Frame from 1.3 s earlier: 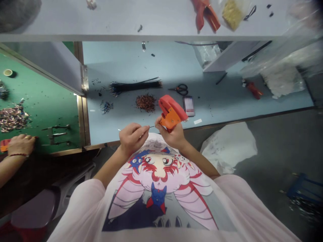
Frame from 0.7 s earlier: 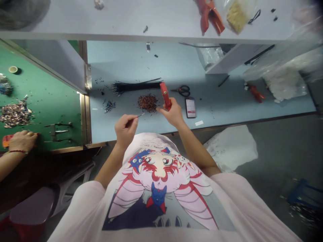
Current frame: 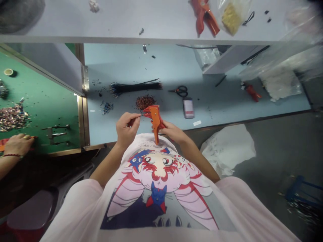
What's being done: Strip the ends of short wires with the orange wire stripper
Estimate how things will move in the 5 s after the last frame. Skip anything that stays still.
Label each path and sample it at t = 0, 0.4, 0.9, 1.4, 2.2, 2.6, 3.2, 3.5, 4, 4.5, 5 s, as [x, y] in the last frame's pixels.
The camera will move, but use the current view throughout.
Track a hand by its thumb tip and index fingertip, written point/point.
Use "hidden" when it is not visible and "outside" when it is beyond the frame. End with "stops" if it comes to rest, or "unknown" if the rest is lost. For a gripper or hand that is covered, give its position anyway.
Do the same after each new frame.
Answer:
orange wire stripper: [155, 119] [164, 114] [160, 123] [159, 125] [158, 127] [157, 128] [158, 127] [156, 125] [165, 111] [169, 110] [161, 94]
short black wire: [139, 116] [138, 118] [139, 119] [140, 122] [139, 123] [139, 125] [140, 124] [137, 123] [142, 129] [145, 131] [133, 121]
left hand: [139, 118]/[141, 116] [137, 120]/[139, 118] [139, 121]/[141, 120] [141, 123]/[143, 122] [139, 125]/[141, 124] [139, 126]/[142, 125] [140, 125]/[142, 123] [138, 125]/[140, 123] [142, 130]/[144, 128] [145, 132]/[148, 132] [133, 125]/[133, 123]
right hand: [160, 132]/[154, 125] [164, 122]/[158, 118] [159, 132]/[154, 131] [157, 134]/[154, 136] [158, 139]/[152, 136] [155, 137]/[153, 139] [154, 135]/[156, 142] [151, 134]/[157, 140] [152, 127]/[156, 120] [154, 123]/[159, 118] [156, 108]/[160, 103]

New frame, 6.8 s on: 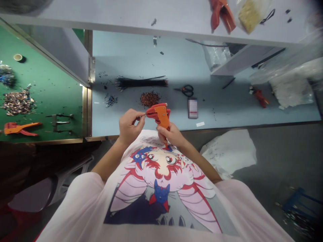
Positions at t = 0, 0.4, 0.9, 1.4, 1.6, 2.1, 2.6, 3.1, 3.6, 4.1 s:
orange wire stripper: [163, 118] [175, 108] [180, 102] [173, 104] [187, 99] [166, 92] [158, 102] [154, 102] [170, 110] [168, 112]
short black wire: [144, 116] [141, 117] [144, 121] [151, 122] [144, 121] [139, 116] [142, 112] [142, 121] [147, 122] [150, 122]
left hand: [144, 118]/[146, 117] [141, 119]/[143, 119] [144, 122]/[146, 122] [150, 123]/[153, 124] [143, 123]/[145, 124] [139, 116]/[137, 115] [144, 114]/[140, 114] [145, 113]/[141, 115] [154, 109]/[151, 111] [151, 113]/[150, 114]
right hand: [156, 128]/[162, 138] [162, 124]/[163, 118] [160, 116]/[165, 112] [156, 117]/[160, 114] [168, 109]/[173, 106] [162, 103]/[164, 97] [161, 112]/[159, 104] [155, 111]/[155, 107] [173, 117]/[171, 114] [171, 118]/[170, 114]

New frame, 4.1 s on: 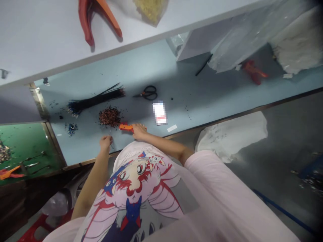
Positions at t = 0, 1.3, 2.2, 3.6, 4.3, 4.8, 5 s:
orange wire stripper: [128, 128] [86, 175] [69, 197] [61, 187] [62, 183] [74, 166] [92, 147]
short black wire: [111, 145] [59, 171] [65, 191] [64, 182] [65, 178] [75, 163] [95, 145]
left hand: [111, 134]/[110, 136] [59, 175]/[62, 170] [63, 195]/[67, 189] [63, 184]/[67, 179] [65, 181]/[69, 177] [75, 165]/[77, 164] [94, 146]/[95, 146]
right hand: [133, 134]/[132, 128] [93, 189]/[87, 178] [75, 219]/[74, 199] [62, 210]/[70, 195] [61, 204]/[69, 194] [70, 178]/[83, 177] [93, 146]/[91, 154]

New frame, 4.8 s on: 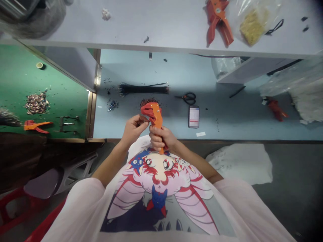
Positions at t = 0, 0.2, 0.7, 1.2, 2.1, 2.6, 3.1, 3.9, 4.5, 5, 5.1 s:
orange wire stripper: [156, 120] [153, 117] [174, 119] [182, 108] [178, 122] [174, 121] [169, 120] [175, 117] [174, 117] [177, 111] [176, 111]
short black wire: [148, 121] [147, 119] [143, 129] [127, 124] [129, 112] [132, 112] [144, 110] [162, 129] [160, 128] [156, 118] [158, 120]
left hand: [149, 123]/[147, 123] [146, 120]/[146, 120] [144, 127]/[143, 127] [125, 125]/[125, 125] [129, 112]/[130, 112] [133, 114]/[134, 114] [147, 111]/[148, 111] [162, 130]/[163, 131] [160, 129]/[162, 129] [154, 122]/[154, 123] [156, 123]/[155, 124]
right hand: [151, 128]/[156, 134] [153, 117]/[151, 123] [169, 121]/[170, 122] [177, 117]/[179, 115] [172, 126]/[173, 125] [168, 125]/[169, 125] [164, 125]/[166, 124] [167, 125]/[168, 123] [165, 125]/[167, 123] [167, 121]/[169, 117] [166, 123]/[168, 117]

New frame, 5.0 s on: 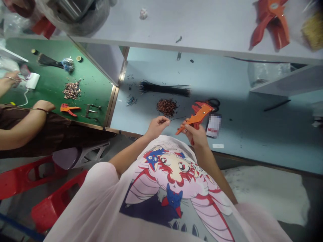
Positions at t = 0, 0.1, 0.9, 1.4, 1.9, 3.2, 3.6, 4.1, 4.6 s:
orange wire stripper: [197, 116] [196, 116] [200, 118] [195, 120] [200, 118] [191, 131] [188, 131] [191, 125] [189, 128]
short black wire: [173, 120] [175, 122] [177, 130] [177, 131] [179, 131] [171, 119] [169, 119] stops
left hand: [170, 123]/[169, 124] [173, 124]/[171, 125] [176, 133]/[174, 133] [174, 136]/[174, 135] [177, 136]/[174, 133] [169, 121]/[170, 121] [167, 121]/[168, 121] [164, 119]/[164, 120] [164, 120]/[164, 121]
right hand: [184, 125]/[187, 120] [183, 126]/[185, 121] [187, 125]/[189, 122] [188, 125]/[188, 122] [186, 126]/[188, 122] [182, 143]/[182, 143] [179, 142]/[182, 145] [182, 138]/[180, 132] [180, 142]/[178, 137]

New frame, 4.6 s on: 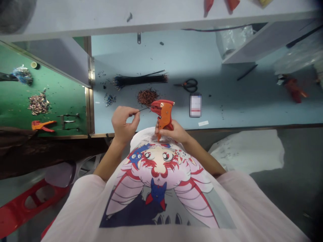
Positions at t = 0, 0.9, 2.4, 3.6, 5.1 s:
orange wire stripper: [165, 116] [163, 118] [173, 101] [162, 107] [158, 114]
short black wire: [140, 110] [142, 112] [148, 117] [134, 107] [139, 108]
left hand: [138, 114]/[139, 114] [141, 115]/[141, 115] [145, 119]/[146, 121] [134, 111]/[134, 109] [137, 110]/[139, 109]
right hand: [159, 132]/[158, 127] [157, 132]/[159, 135] [157, 115]/[161, 110] [159, 121]/[157, 118] [151, 128]/[157, 132]

